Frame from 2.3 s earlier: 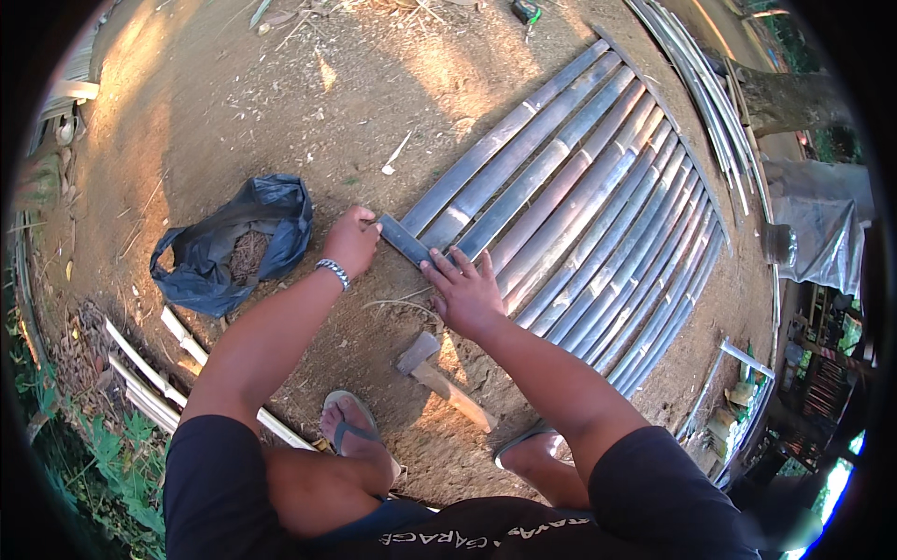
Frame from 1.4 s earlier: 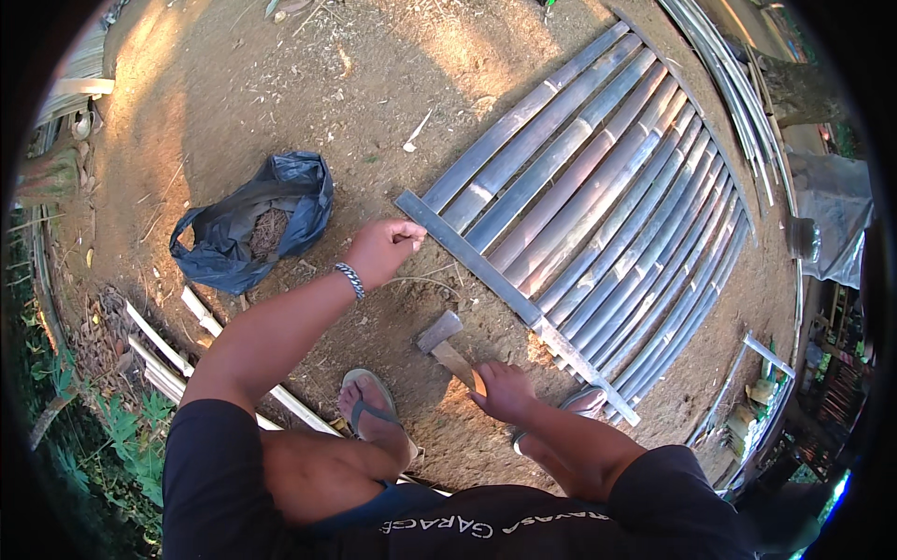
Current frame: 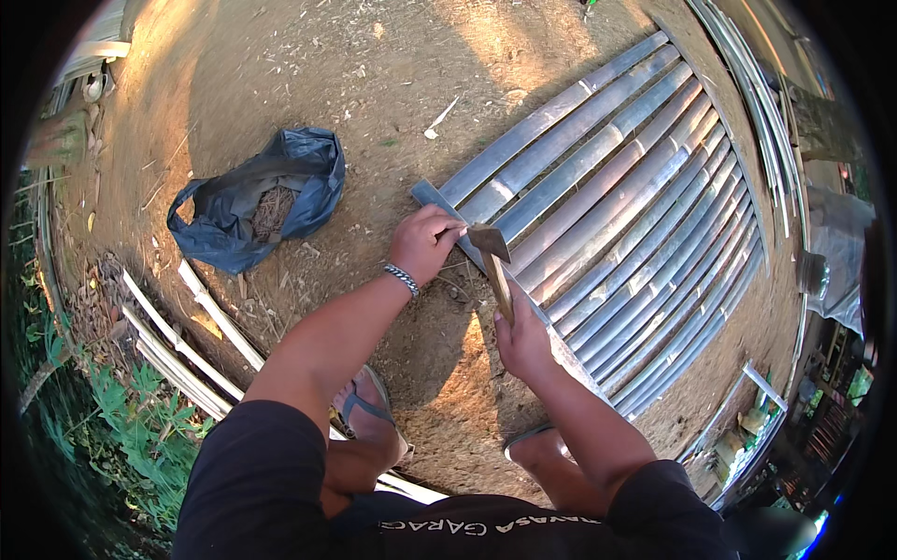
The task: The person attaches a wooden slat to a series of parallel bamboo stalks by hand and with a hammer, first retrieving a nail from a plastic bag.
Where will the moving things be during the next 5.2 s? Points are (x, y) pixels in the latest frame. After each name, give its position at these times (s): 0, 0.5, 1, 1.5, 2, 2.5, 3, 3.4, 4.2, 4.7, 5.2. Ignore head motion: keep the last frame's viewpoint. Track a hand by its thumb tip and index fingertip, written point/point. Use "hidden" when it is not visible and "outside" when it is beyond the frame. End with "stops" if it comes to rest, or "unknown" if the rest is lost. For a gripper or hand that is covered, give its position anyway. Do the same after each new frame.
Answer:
wooden-handled hatchet hammer: (495, 269) (492, 262) (493, 251) (498, 251) (494, 255) (502, 170) (500, 132) (513, 182) (518, 241) (511, 262) (487, 260)
left hand: (458, 231)/(456, 227) (458, 232)/(455, 230) (462, 230)/(457, 229) (462, 229)/(456, 228) (462, 230)/(457, 229) (440, 219)/(440, 198) (434, 153)/(426, 133) stops
right hand: (498, 316)/(509, 281) (496, 308)/(507, 273) (499, 302)/(510, 260) (501, 303)/(511, 259) (502, 302)/(513, 263) (495, 226)/(518, 185) (488, 194)/(521, 152) (513, 239)/(524, 202) (517, 293)/(518, 253) (504, 304)/(507, 271) (484, 312)/(498, 289)

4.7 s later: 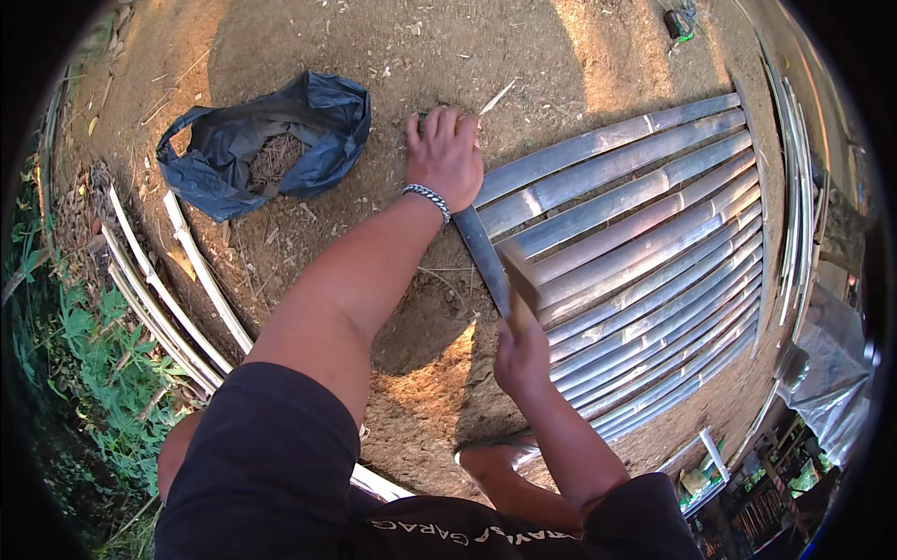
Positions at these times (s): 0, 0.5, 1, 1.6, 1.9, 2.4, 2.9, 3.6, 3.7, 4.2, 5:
wooden-handled hatchet hammer: (520, 286) (495, 273) (502, 280) (450, 309) (454, 275) (458, 268) (431, 288) (430, 282) (418, 290) (453, 270) (456, 268)
right hand: (499, 323)/(511, 289) (476, 324)/(496, 303) (490, 316)/(509, 293) (491, 360)/(493, 320) (463, 348)/(479, 304) (455, 341)/(479, 292) (459, 340)/(475, 289) (446, 345)/(466, 292) (435, 352)/(449, 297) (440, 344)/(465, 293) (454, 341)/(473, 290)

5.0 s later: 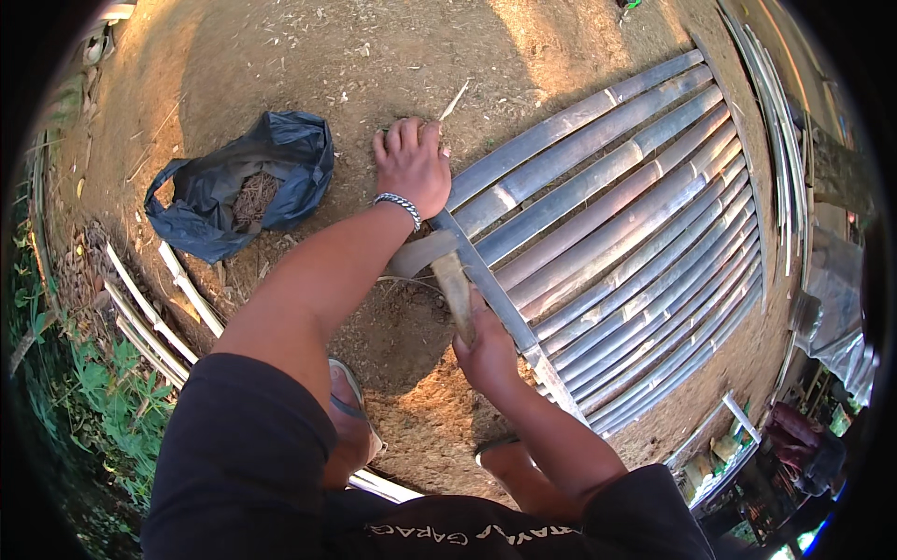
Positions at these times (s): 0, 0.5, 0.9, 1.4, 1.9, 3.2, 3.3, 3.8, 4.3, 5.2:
wooden-handled hatchet hammer: (443, 273) (451, 299) (532, 273) (481, 269) (491, 260) (545, 281) (552, 280) (554, 269) (549, 268) (543, 269)
left hand: (441, 152)/(432, 124) (442, 153)/(433, 124) (443, 151)/(433, 124) (445, 152)/(436, 126) (444, 152)/(434, 128) (450, 147)/(433, 121) (441, 151)/(427, 123) (257, 227)/(256, 219) (260, 187)/(265, 180) (259, 191)/(256, 192)
right hand: (452, 345)/(463, 292) (457, 358)/(468, 318) (500, 315)/(513, 279) (499, 317)/(506, 284) (494, 310)/(507, 287) (521, 324)/(539, 317) (525, 318)/(539, 314) (531, 307)/(542, 307) (528, 308)/(543, 304) (519, 311)/(542, 300)

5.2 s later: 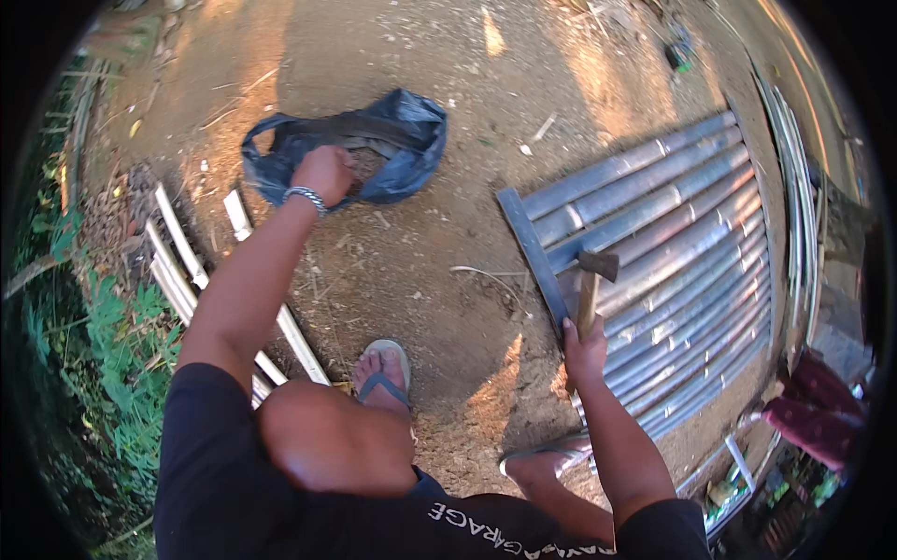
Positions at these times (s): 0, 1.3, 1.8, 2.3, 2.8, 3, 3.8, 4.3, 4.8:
wooden-handled hatchet hammer: (591, 287) (560, 305) (559, 311) (564, 310) (564, 309) (564, 309) (554, 317) (568, 316) (561, 314)
small metal nail: hidden hidden hidden hidden hidden hidden (332, 155) (514, 247) (535, 269)
left hand: (351, 167)/(345, 168) (347, 163)/(341, 165) (347, 171)/(341, 167) (340, 168)/(339, 166) (357, 162)/(352, 160) (357, 163)/(352, 162) (338, 149)/(335, 145) (514, 249)/(511, 245) (532, 268)/(529, 266)
right hand: (568, 322)/(586, 316) (536, 310)/(537, 314) (537, 314)/(538, 319) (542, 316)/(543, 321) (539, 319)/(541, 323) (539, 319)/(540, 324) (530, 328)/(536, 332) (538, 340)/(545, 343) (531, 343)/(538, 343)

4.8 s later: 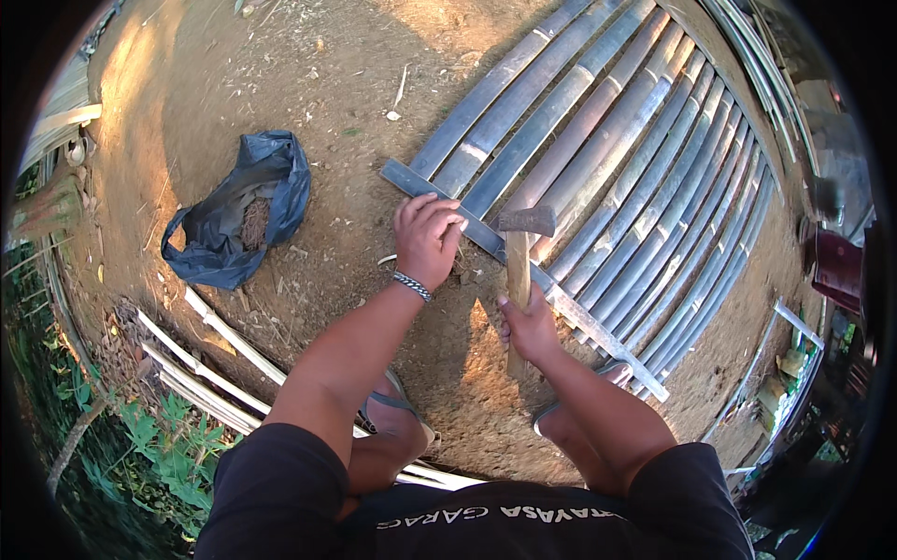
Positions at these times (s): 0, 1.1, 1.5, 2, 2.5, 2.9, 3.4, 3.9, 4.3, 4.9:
wooden-handled hatchet hammer: (520, 255) (504, 247) (498, 245) (513, 248) (532, 227) (517, 242) (534, 233) (488, 212) stops
left hand: (461, 224)/(457, 224) (464, 223)/(462, 225) (464, 224)/(463, 227) (466, 224)/(465, 227) (434, 184)/(432, 169) (421, 140)/(405, 116) stops
right hand: (499, 298)/(510, 295) (502, 297)/(517, 277) (510, 293)/(520, 266) (514, 294)/(525, 266) (528, 273)/(539, 259) (528, 284)/(536, 257) (531, 284)/(537, 252) (539, 252)/(534, 220) stops

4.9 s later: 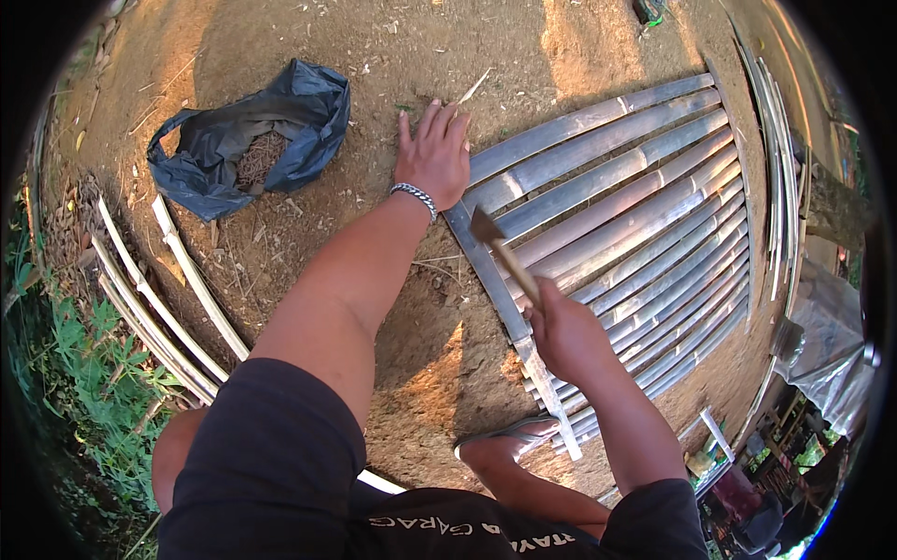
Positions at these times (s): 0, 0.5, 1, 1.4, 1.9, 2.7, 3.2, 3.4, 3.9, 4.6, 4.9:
wooden-handled hatchet hammer: (502, 252) (519, 254) (510, 253) (520, 262) (511, 275) (508, 277) (537, 254) (502, 276) (511, 285) (554, 309) (562, 317)
left hand: (461, 146)/(462, 115) (459, 141)/(460, 111) (459, 145)/(461, 115) (460, 146)/(460, 115) (460, 146)/(460, 115) (461, 146)/(459, 115) (459, 148)/(457, 116) (461, 145)/(460, 113) (462, 143)/(459, 111) (468, 146)/(462, 109) (413, 212)/(430, 165)
right hand: (532, 310)/(539, 282) (524, 319)/(535, 286) (516, 317)/(527, 278) (518, 317)/(533, 282) (513, 325)/(527, 294) (512, 326)/(524, 301) (523, 317)/(536, 288) (517, 326)/(527, 304) (513, 329)/(524, 303) (526, 343)/(538, 335) (534, 345)/(543, 342)

